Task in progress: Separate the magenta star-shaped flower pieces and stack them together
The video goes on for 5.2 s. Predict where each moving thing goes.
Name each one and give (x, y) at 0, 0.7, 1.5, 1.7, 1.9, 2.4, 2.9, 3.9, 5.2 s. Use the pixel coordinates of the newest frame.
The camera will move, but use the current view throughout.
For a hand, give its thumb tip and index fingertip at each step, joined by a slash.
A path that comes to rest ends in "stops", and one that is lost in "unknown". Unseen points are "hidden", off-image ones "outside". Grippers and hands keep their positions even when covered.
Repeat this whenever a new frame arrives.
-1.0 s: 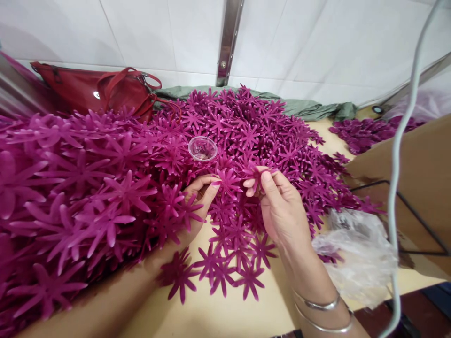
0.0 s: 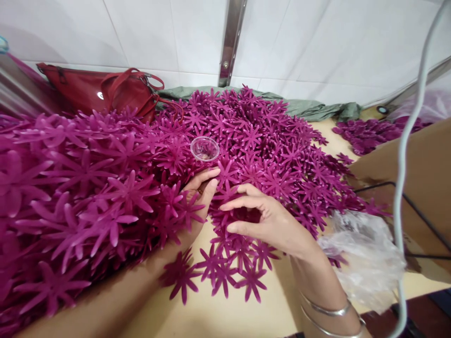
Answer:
stack of magenta flower pieces: (227, 175) (224, 179) (231, 186) (233, 190) (238, 193) (243, 194) (252, 212) hidden (226, 175)
left hand: (215, 181)/(217, 172) (220, 184)/(211, 169) (227, 189)/(219, 175) (231, 195)/(224, 180) (235, 198)/(229, 186) (236, 200)/(232, 186) (248, 218)/(247, 200) unknown
right hand: (226, 218)/(225, 209) (256, 179)/(262, 168) (246, 213)/(243, 207) (240, 199)/(240, 195) (246, 196)/(244, 198) (262, 219)/(263, 209) (261, 216)/(259, 218) (248, 165)/(245, 168) (295, 161)/(255, 182)

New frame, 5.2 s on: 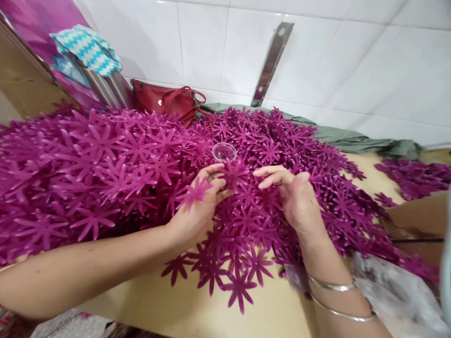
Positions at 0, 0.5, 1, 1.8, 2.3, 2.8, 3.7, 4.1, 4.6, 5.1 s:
small clear plastic cup: (224, 153) (224, 153) (224, 153) (224, 153) (224, 153) (220, 154) (223, 157) (223, 160) (227, 162) (227, 162)
loose bunch of magenta flower pieces: (227, 261) (294, 287) hidden hidden hidden hidden hidden hidden hidden hidden
left hand: (227, 179)/(224, 168) (280, 284)/(297, 294) (218, 219)/(227, 225) (180, 202)/(185, 208) (202, 240)/(207, 245) unknown
right hand: (299, 172)/(261, 188) (291, 167)/(272, 179) (238, 189)/(232, 184) (210, 198)/(203, 191) (221, 193)/(215, 188) (226, 156)/(228, 142) (220, 161)/(212, 151) (218, 165)/(207, 146) (223, 195)/(222, 203) (230, 226)/(230, 227)

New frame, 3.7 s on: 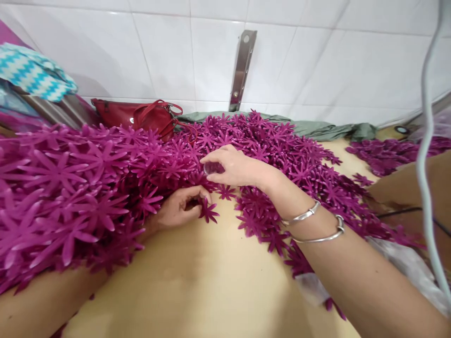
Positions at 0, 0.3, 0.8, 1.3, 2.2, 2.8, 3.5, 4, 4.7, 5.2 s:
stack of magenta flower pieces: hidden hidden hidden (204, 203) (242, 201) (244, 202) (239, 197) (244, 200) (246, 206) (241, 201)
magenta star flower piece: hidden hidden hidden hidden hidden hidden (270, 193) (262, 206) (285, 213) (224, 279)
left hand: (203, 209)/(207, 206) (189, 184)/(189, 180) (184, 174)/(182, 166) (198, 203)/(200, 201) (241, 205)/(237, 194) (240, 203)/(235, 201) (237, 199)/(233, 190) (241, 206)/(241, 192) (243, 210)/(240, 215) (235, 201)/(237, 194)
right hand: (211, 175)/(200, 165) (211, 180)/(194, 162) (222, 212)/(223, 221) (238, 248)/(238, 249) (264, 200)/(259, 193) (257, 204)/(256, 206) (265, 196)/(269, 202) (249, 209)/(261, 215) (266, 200)/(273, 212) (221, 275)/(226, 248)

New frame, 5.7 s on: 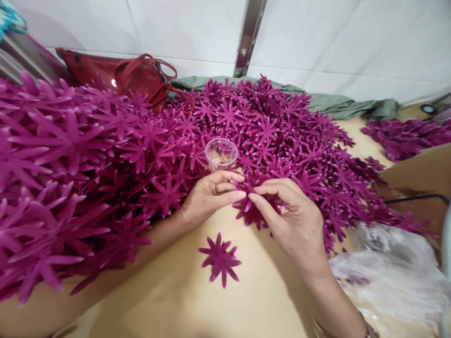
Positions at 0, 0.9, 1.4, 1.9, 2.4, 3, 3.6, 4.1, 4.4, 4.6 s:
magenta star flower piece: hidden hidden (278, 180) (213, 246) stops
magenta star flower piece: hidden hidden hidden hidden hidden hidden (233, 215) (227, 225) (213, 229) (215, 230)
left hand: (247, 195)/(242, 181) (244, 189)/(241, 179) (240, 180)/(238, 175) (244, 187)/(242, 174) (248, 194)/(246, 179) (248, 191)/(237, 180) (242, 185)/(234, 175) stops
right hand: (251, 195)/(252, 195) (266, 185)/(265, 187) (275, 178)/(274, 182) (249, 195)/(253, 188) (258, 189)/(254, 196) (255, 189)/(253, 199) (238, 220)/(238, 214) (249, 198)/(254, 204) (220, 237)/(215, 231) (244, 202)/(244, 193)

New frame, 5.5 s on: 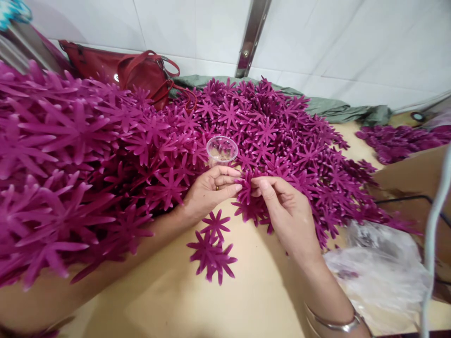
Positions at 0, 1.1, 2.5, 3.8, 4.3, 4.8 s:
stack of magenta flower pieces: (247, 188) (245, 182) (245, 177) (249, 189) stops
magenta star flower piece: hidden (270, 177) (189, 240) stops
magenta star flower piece: hidden hidden (228, 207) (219, 249) stops
left hand: (245, 188)/(238, 177) (242, 185)/(235, 175) (238, 178)/(239, 169) (244, 187)/(238, 174) (244, 188)/(237, 177) (246, 190)/(240, 178)
right hand: (257, 183)/(253, 185) (270, 178)/(274, 177) (236, 210)/(233, 204) (260, 184)/(255, 190) (255, 187)/(248, 185) (250, 188)/(260, 198)

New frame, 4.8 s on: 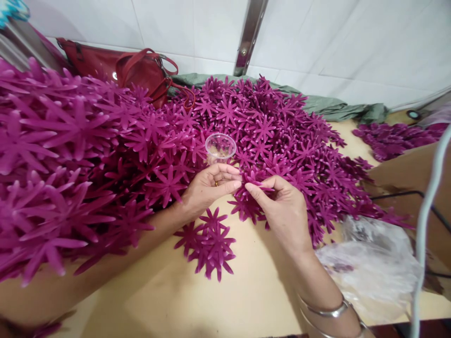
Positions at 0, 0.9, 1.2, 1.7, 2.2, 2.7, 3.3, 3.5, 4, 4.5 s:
stack of magenta flower pieces: (246, 183) (238, 173) (243, 181) (246, 181) (244, 181) (247, 180) (242, 178) (244, 180) (240, 173) (245, 179)
left hand: (243, 186)/(237, 175) (236, 172)/(227, 169) (242, 181)/(236, 175) (244, 186)/(238, 177) (241, 184)/(238, 178) (244, 184)/(239, 177) (240, 175)/(234, 175) (244, 185)/(236, 175) (237, 175)/(228, 169) (245, 191)/(238, 176)
right hand: (247, 184)/(257, 194) (223, 231)/(222, 219) (246, 186)/(250, 185) (253, 183)/(249, 187) (254, 181)/(248, 182) (250, 183)/(255, 189) (246, 186)/(245, 189) (246, 185)/(250, 190) (225, 236)/(227, 223) (250, 184)/(249, 188)

